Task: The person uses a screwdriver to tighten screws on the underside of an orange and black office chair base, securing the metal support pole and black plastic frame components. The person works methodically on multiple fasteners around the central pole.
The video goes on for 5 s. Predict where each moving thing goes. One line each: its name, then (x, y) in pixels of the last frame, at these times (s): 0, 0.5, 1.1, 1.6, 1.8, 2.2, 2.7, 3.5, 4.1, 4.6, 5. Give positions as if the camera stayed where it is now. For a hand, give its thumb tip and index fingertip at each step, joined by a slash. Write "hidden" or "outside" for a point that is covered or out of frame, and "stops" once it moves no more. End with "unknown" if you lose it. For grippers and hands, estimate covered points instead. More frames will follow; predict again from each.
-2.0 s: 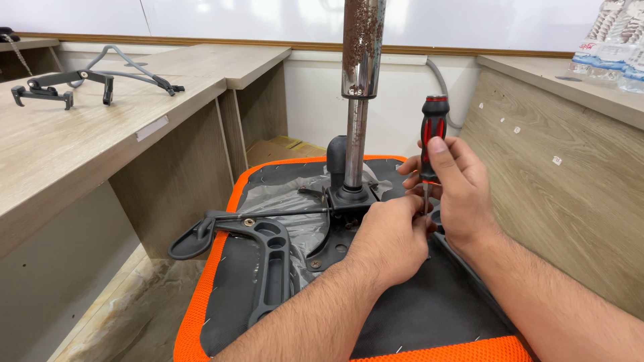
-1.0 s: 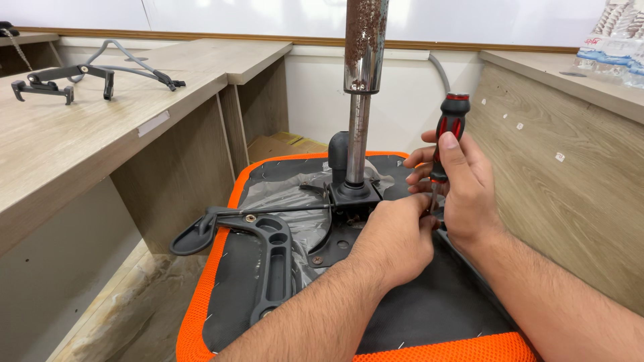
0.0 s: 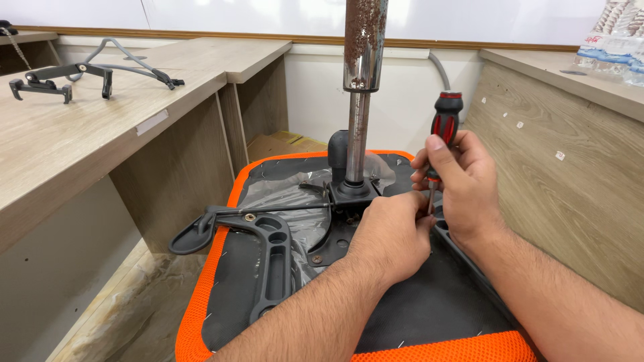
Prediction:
red and black screwdriver: (439, 156) (430, 156) (436, 156) (428, 158) (432, 157) (434, 158) (431, 160) (440, 159) (425, 161) (429, 161) (435, 161)
left hand: (432, 220)/(428, 215) (430, 220)/(423, 215) (432, 222)/(429, 214) (431, 225)/(423, 215) (430, 224)/(425, 214) (434, 222)/(428, 214) (435, 214)/(425, 212) (430, 245)/(423, 227) (430, 233)/(420, 209) (432, 215)/(426, 216) (434, 218)/(427, 217)
right hand: (436, 138)/(432, 145) (433, 139)/(414, 147) (444, 133)/(432, 136) (425, 137)/(424, 143) (437, 136)/(423, 142) (435, 132)/(423, 140) (436, 131)/(429, 133) (426, 135)/(426, 140) (433, 133)/(419, 142) (420, 140)/(425, 144) (425, 138)/(436, 140)

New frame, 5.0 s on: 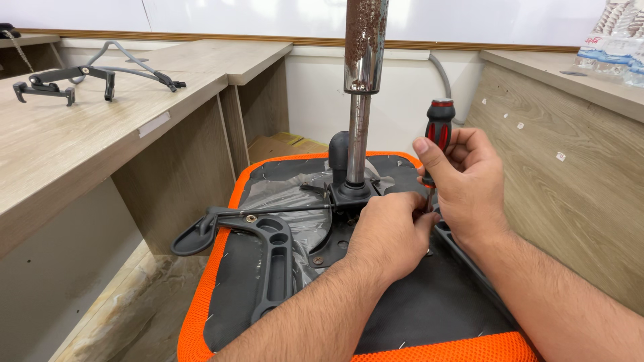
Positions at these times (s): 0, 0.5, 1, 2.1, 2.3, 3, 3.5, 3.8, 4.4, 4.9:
left hand: (434, 219)/(426, 219) (431, 222)/(426, 221) (432, 228)/(428, 221) (432, 221)/(425, 222) (431, 220)/(428, 219) (428, 233)/(426, 224) (431, 230)/(432, 220) stops
right hand: (424, 139)/(435, 141) (449, 132)/(430, 142) (452, 128)/(437, 130) (419, 142)/(435, 138) (437, 133)/(419, 140) (437, 139)/(422, 147) (440, 136)/(413, 147) (441, 134)/(424, 145) (426, 138)/(438, 140) (453, 130)/(433, 143)

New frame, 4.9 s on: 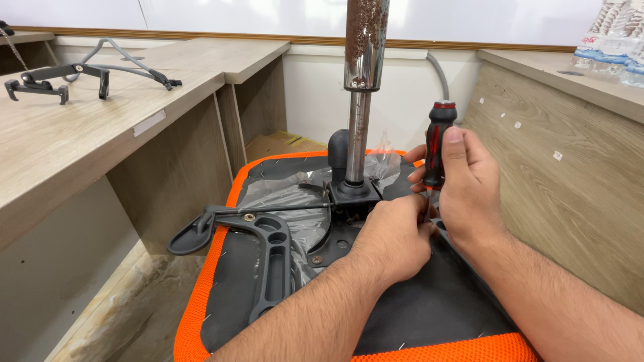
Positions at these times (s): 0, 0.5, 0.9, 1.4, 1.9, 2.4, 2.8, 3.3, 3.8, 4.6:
left hand: (433, 229)/(429, 219) (433, 228)/(429, 224) (432, 225)/(432, 220) (433, 222)/(428, 215) (427, 226)/(424, 225) (430, 227)/(427, 223) (430, 230)/(426, 221) (433, 225)/(426, 223) (432, 224)/(426, 225) (424, 246)/(423, 229)
right hand: (453, 129)/(433, 142) (434, 136)/(440, 140) (454, 131)/(429, 133) (428, 134)/(446, 136) (447, 131)/(428, 136) (440, 131)/(427, 134) (443, 129)/(422, 135) (442, 130)/(434, 141) (443, 135)/(422, 141) (418, 102)/(430, 142)

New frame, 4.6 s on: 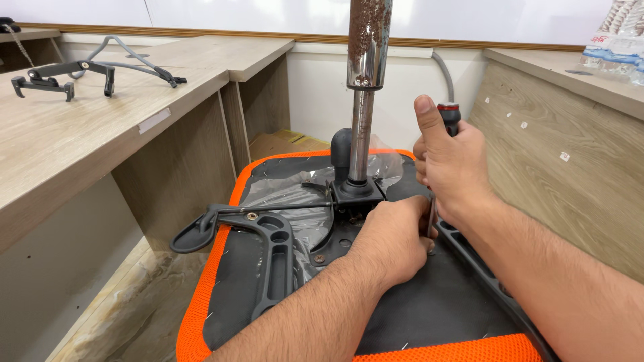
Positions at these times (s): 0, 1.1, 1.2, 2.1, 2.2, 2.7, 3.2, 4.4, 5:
left hand: (428, 245)/(427, 228) (429, 249)/(426, 229) (427, 250)/(426, 228) (424, 245)/(424, 232) (425, 245)/(423, 231) (424, 245)/(426, 229) (427, 247)/(424, 233) (436, 236)/(425, 229) (438, 228)/(433, 227)
right hand: (423, 100)/(435, 141) (408, 113)/(431, 143) (415, 114)/(434, 145) (404, 115)/(423, 140) (396, 106)/(419, 136) (389, 115)/(413, 140) (403, 110)/(427, 137) (409, 106)/(439, 136) (420, 98)/(425, 137)

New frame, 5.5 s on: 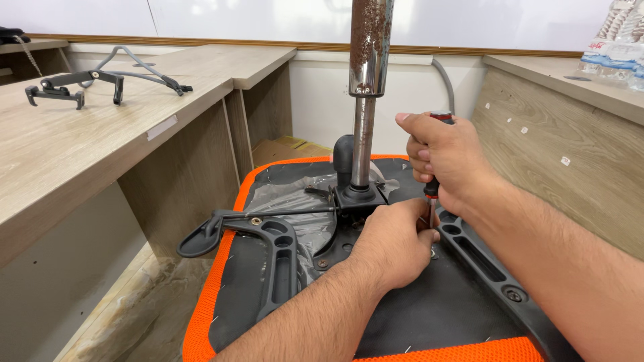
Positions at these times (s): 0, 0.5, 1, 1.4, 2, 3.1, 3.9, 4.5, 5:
red and black screwdriver: (435, 174) (436, 173) (436, 173) (436, 174) (439, 173) (500, 157) (467, 182) (456, 188) (456, 188)
left hand: (436, 235)/(431, 231) (434, 236)/(428, 229) (433, 236)/(427, 232) (429, 249)/(426, 235) (427, 252)/(425, 235) (428, 247)/(426, 232) (368, 193)/(364, 193) (359, 232)/(355, 226) (364, 228)/(355, 224)
right hand: (402, 118)/(430, 137) (405, 116)/(437, 138) (404, 115)/(428, 137) (401, 113)/(422, 139) (404, 119)/(437, 141) (492, 93)/(504, 127) (496, 119)/(466, 153) (488, 131)/(451, 165) (487, 132)/(449, 165)

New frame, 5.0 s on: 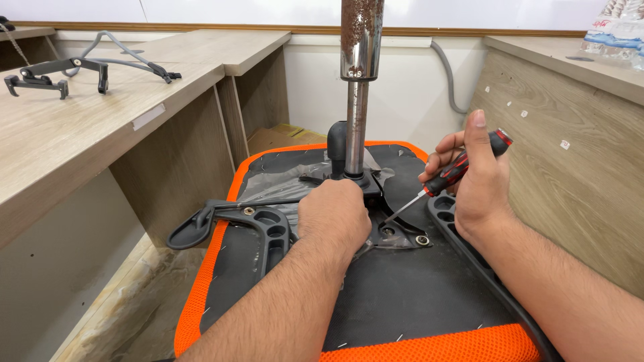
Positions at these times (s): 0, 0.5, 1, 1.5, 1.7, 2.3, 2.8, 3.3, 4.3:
red and black screwdriver: (452, 173) (452, 174) (462, 167) (496, 152) (524, 143) (495, 138) (466, 158) (467, 173) (467, 173)
left hand: (358, 216)/(350, 212) (369, 204)/(360, 205) (383, 218)/(377, 213) (341, 175)/(343, 173) (359, 185)/(359, 181) (358, 198)/(361, 186) (356, 216)/(355, 212) (347, 215)/(356, 199) (355, 193)/(360, 191)
right hand: (484, 113)/(445, 149) (486, 113)/(448, 147) (504, 103)/(465, 142) (547, 91)/(508, 129) (557, 68)/(541, 111) (501, 71)/(497, 112) (512, 84)/(472, 125) (504, 107)/(467, 144) (500, 109)/(470, 141)

